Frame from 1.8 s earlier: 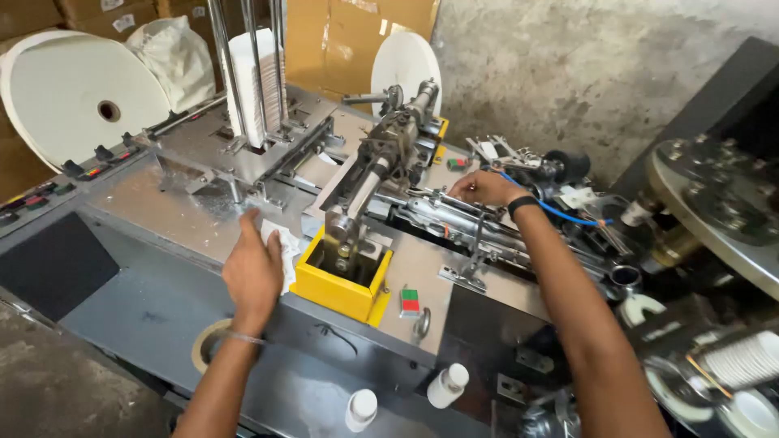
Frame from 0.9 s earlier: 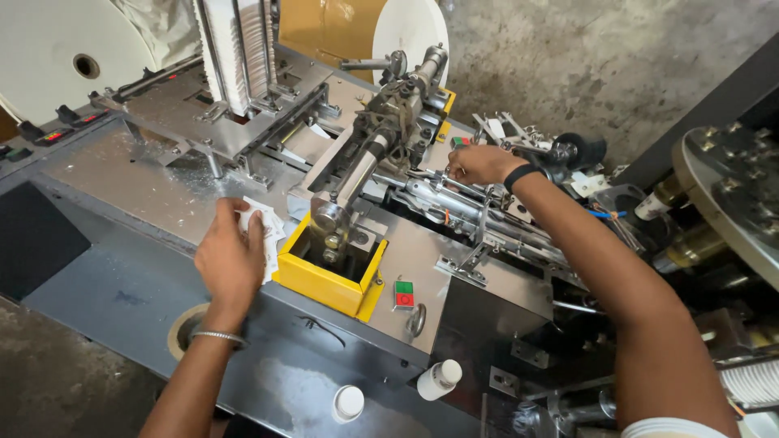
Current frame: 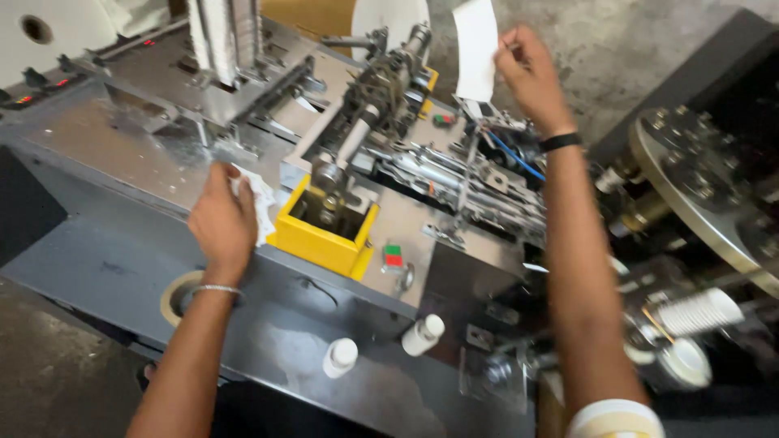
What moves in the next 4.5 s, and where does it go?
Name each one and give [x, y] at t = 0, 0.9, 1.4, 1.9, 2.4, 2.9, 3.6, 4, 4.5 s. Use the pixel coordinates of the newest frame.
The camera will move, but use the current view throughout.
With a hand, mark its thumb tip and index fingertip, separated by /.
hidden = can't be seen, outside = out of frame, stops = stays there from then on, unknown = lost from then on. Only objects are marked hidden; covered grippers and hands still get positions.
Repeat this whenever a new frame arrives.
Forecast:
bunch of white paper cup blanks: [253, 204] [266, 398] [290, 348] [291, 333] [284, 336] stops
left hand: [246, 181]/[233, 176] [263, 391]/[213, 366] [281, 344]/[257, 322] [284, 331]/[269, 315] [279, 331]/[259, 322] stops
right hand: [497, 57]/[500, 55] [397, 275]/[412, 253] [396, 275]/[399, 247] [398, 274]/[403, 243] [398, 270]/[400, 242] [397, 273]/[400, 245] stops

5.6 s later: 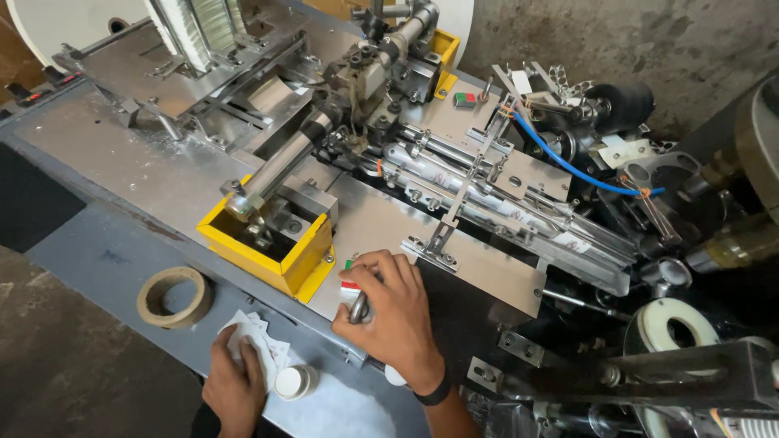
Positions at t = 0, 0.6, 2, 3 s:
bunch of white paper cup blanks: [253, 342] [251, 360] outside outside
left hand: [248, 341]/[232, 329] [238, 355]/[219, 336] outside [235, 378]/[252, 366]
right hand: [345, 308]/[346, 279] [315, 336]/[320, 319] outside outside

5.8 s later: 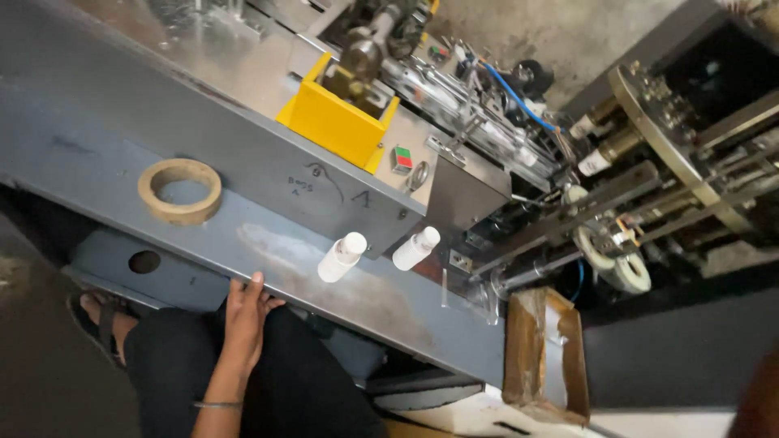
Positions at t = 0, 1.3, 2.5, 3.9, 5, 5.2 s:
stack of white paper cups: [415, 248] [429, 250] [377, 277] stops
stack of white paper cups: hidden [456, 212] [331, 360] [318, 356] [422, 254] [421, 252]
stack of white paper cups: hidden [667, 220] hidden [438, 280] hidden hidden
left hand: [259, 276]/[262, 266] [280, 323]/[283, 325] [326, 355]/[327, 347] [318, 351]/[318, 344] [309, 352]/[318, 360] [310, 354]/[316, 362]

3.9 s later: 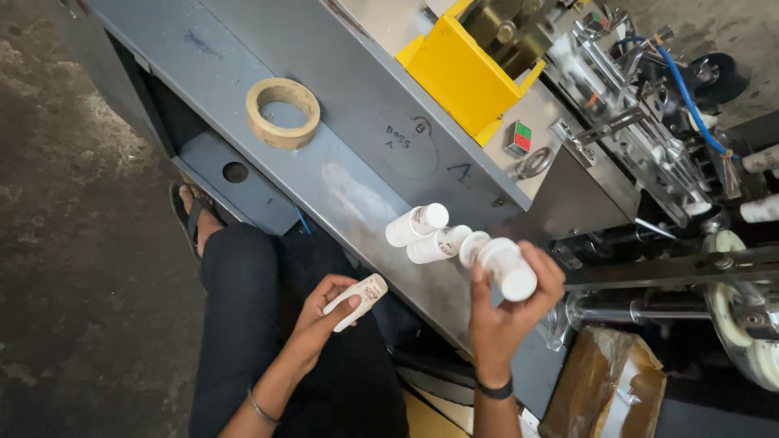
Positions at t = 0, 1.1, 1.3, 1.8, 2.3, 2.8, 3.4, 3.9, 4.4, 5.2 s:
stack of white paper cups: [355, 302] [497, 233] [497, 230] [506, 233] stops
short stack of white paper cups: hidden hidden hidden hidden [481, 246] [455, 271] [451, 266] [477, 255] hidden hidden
clear plastic sleeve: [554, 322] [554, 322] [554, 322] [554, 322] [554, 322] [554, 322] [554, 322] [554, 322] [554, 322] [410, 316]
left hand: [356, 297]/[359, 289] [349, 293]/[355, 303] [349, 295]/[353, 304] [353, 296]/[354, 303] [354, 296]/[354, 303] [354, 297]/[353, 304] [354, 297]/[354, 304] [353, 297]/[353, 304] [350, 297]/[352, 302] [386, 311]/[400, 307]
right hand: [466, 267]/[517, 248] [491, 241]/[518, 223] [503, 232]/[536, 213] [450, 249]/[495, 221] [444, 258]/[499, 221] [442, 277]/[468, 247] [429, 270]/[469, 233] [450, 256]/[480, 231] [492, 281]/[517, 268] [410, 311]/[404, 290]

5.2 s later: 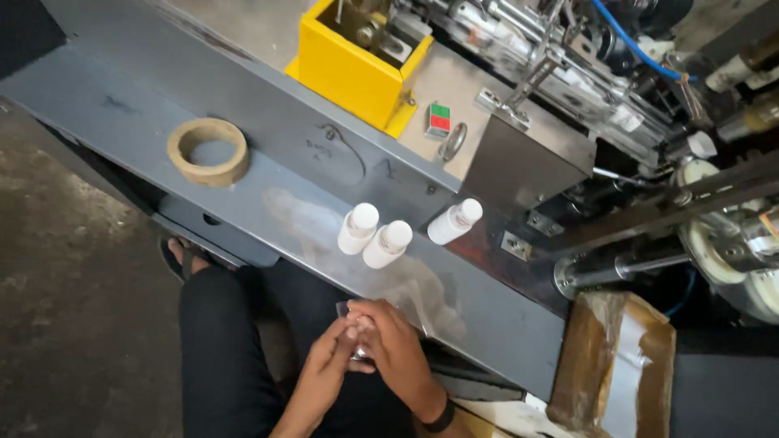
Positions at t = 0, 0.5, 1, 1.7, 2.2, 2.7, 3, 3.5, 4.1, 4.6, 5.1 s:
stack of white paper cups: [387, 245] [387, 245] [387, 245] [392, 278] [367, 371] [376, 384] hidden hidden hidden hidden hidden
stack of white paper cups: hidden hidden hidden hidden hidden hidden outside outside [546, 240] [449, 276] [461, 272]
clear plastic sleeve: [357, 331] [349, 333] [327, 333] [396, 273] [358, 370] [372, 377] hidden hidden hidden hidden hidden
left hand: [350, 328]/[368, 320] [344, 340]/[341, 347] [348, 347]/[349, 347] [365, 322]/[370, 304] [367, 355]/[374, 336] [375, 356]/[370, 356] [358, 359]/[358, 356] [315, 337]/[312, 337] [320, 344]/[315, 340] [318, 353]/[311, 344] [319, 353]/[312, 343]
right hand: [365, 325]/[354, 305] [353, 346]/[358, 344] [350, 359]/[363, 363] [402, 307]/[404, 298] [363, 351]/[367, 342] [361, 390]/[377, 335] [579, 425]/[569, 401] outside [560, 266]/[581, 210] [435, 285]/[459, 258] [448, 282]/[479, 243]

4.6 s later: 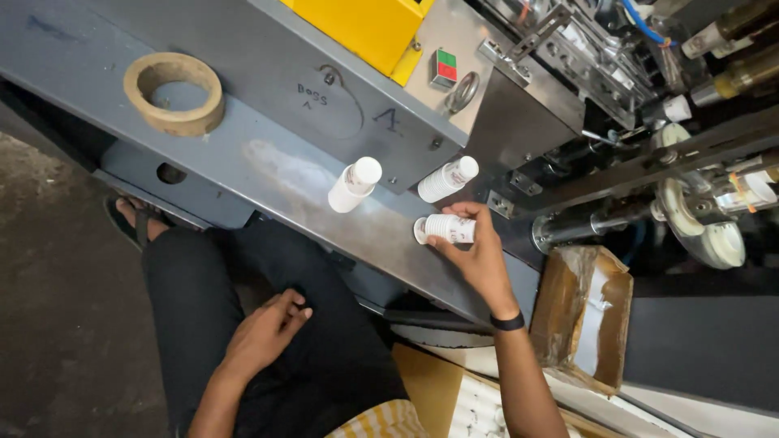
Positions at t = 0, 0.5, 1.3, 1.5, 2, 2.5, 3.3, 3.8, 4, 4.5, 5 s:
stack of white paper cups: [447, 179] [447, 179] [447, 179] [447, 179] [444, 179] [374, 279] [377, 210] stops
stack of white paper cups: [447, 229] [461, 225] [432, 226] [417, 233] [471, 160] [419, 244] [325, 286] [331, 307] [447, 229] [443, 195] [443, 195]
left hand: [308, 313]/[299, 305] [309, 313]/[299, 304] [309, 315]/[299, 304] [310, 314]/[299, 303] [308, 314]/[295, 305] [352, 294]/[359, 277] [325, 290]/[328, 281] [291, 292]/[333, 268] [298, 285]/[342, 273] [275, 272]/[306, 284] [254, 271]/[282, 286]
right hand: [432, 239]/[456, 210] [446, 235]/[478, 195] [416, 240]/[436, 208] [402, 246]/[421, 214] [424, 197]/[440, 174] [385, 275]/[394, 232] [367, 229]/[398, 186] [328, 321]/[336, 278] [423, 239]/[444, 216] [539, 246]/[549, 227] [602, 295]/[603, 292]

